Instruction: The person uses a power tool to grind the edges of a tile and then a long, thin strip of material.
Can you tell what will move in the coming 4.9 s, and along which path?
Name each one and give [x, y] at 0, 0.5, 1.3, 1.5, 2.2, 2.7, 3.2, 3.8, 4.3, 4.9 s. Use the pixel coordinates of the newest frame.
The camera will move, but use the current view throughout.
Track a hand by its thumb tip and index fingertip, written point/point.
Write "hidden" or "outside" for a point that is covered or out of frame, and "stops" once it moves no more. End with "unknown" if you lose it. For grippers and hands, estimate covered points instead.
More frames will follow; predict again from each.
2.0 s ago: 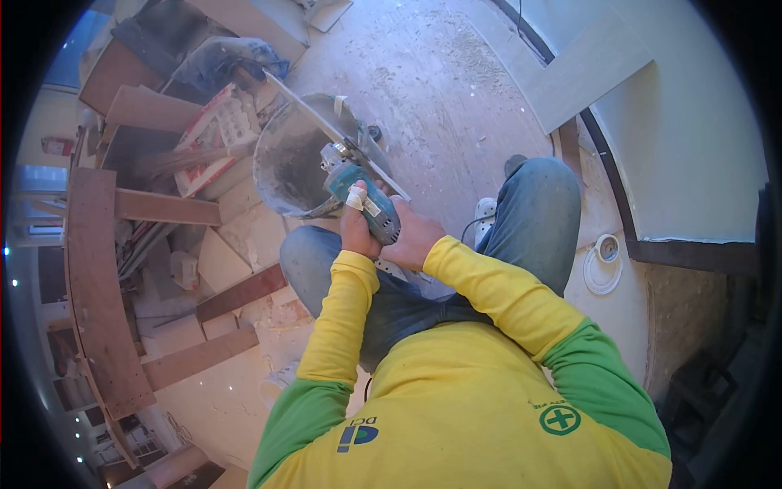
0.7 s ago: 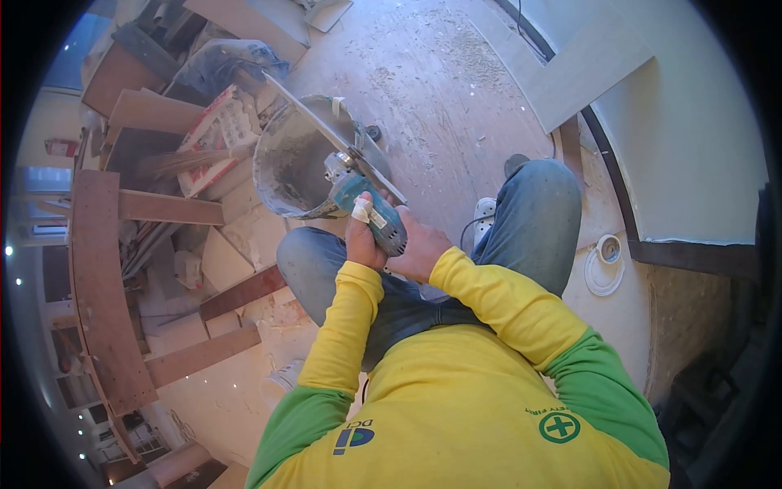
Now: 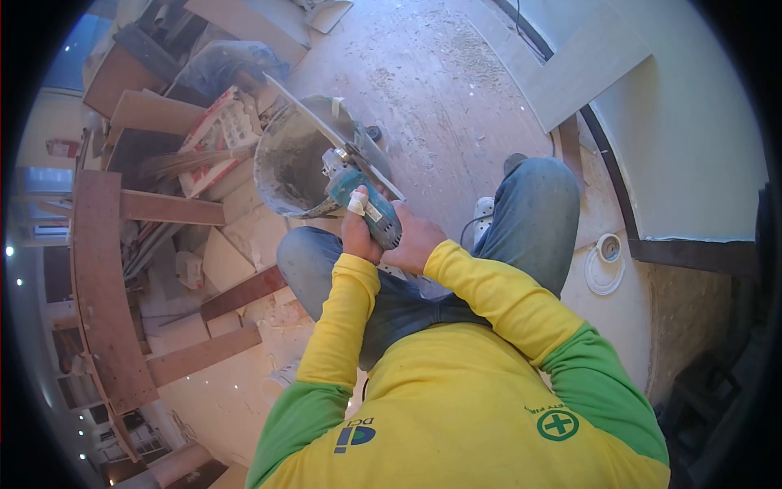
teal angle grinder: [360, 199] [365, 204] [361, 201] [363, 204] [359, 198] [359, 199] [357, 196] [378, 156] [430, 150] [411, 164]
thin pale tile: [335, 134] [335, 134] [335, 134] [335, 134] [335, 134] [335, 134] [335, 134] [335, 134] [304, 112] [311, 114]
left hand: [358, 185]/[374, 184] [360, 191]/[379, 189] [355, 188]/[377, 188] [358, 191]/[378, 190] [354, 184]/[373, 184] [355, 186]/[377, 185] [354, 184]/[371, 183] [311, 135]/[317, 145] [300, 100]/[313, 112] [305, 103]/[319, 117]
right hand: [387, 248]/[399, 198] [396, 253]/[403, 203] [390, 251]/[399, 201] [394, 254]/[402, 204] [382, 253]/[396, 203] [387, 253]/[397, 201] [385, 251]/[396, 199] [391, 223]/[410, 168] [423, 214]/[446, 169] [414, 228]/[433, 178]

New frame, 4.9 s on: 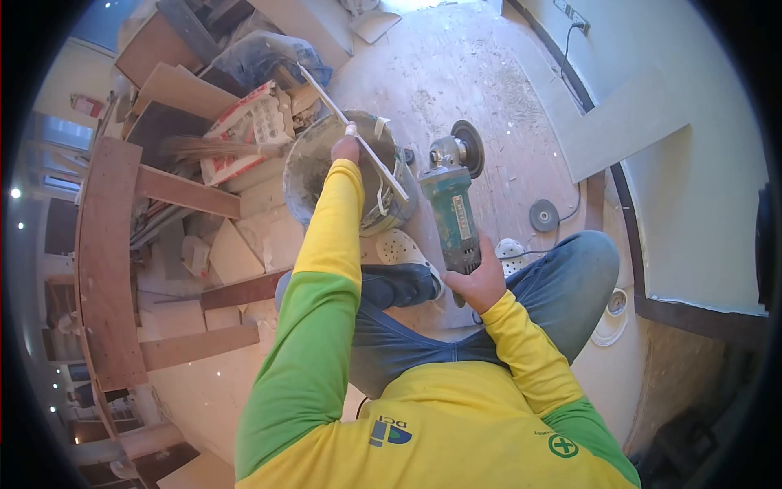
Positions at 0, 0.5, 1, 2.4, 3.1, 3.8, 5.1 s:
teal angle grinder: [452, 205] [387, 208] [352, 175] [356, 179] [354, 178] [356, 181] [362, 189]
left hand: [349, 118]/[360, 134] [347, 198]/[379, 188] [352, 164]/[361, 165] [357, 168]/[367, 168] [353, 167]/[370, 165] [357, 170]/[368, 168] [363, 180]/[374, 176]
right hand: [445, 270]/[471, 223] [406, 267]/[423, 216] [363, 223]/[385, 183] [366, 225]/[389, 184] stops

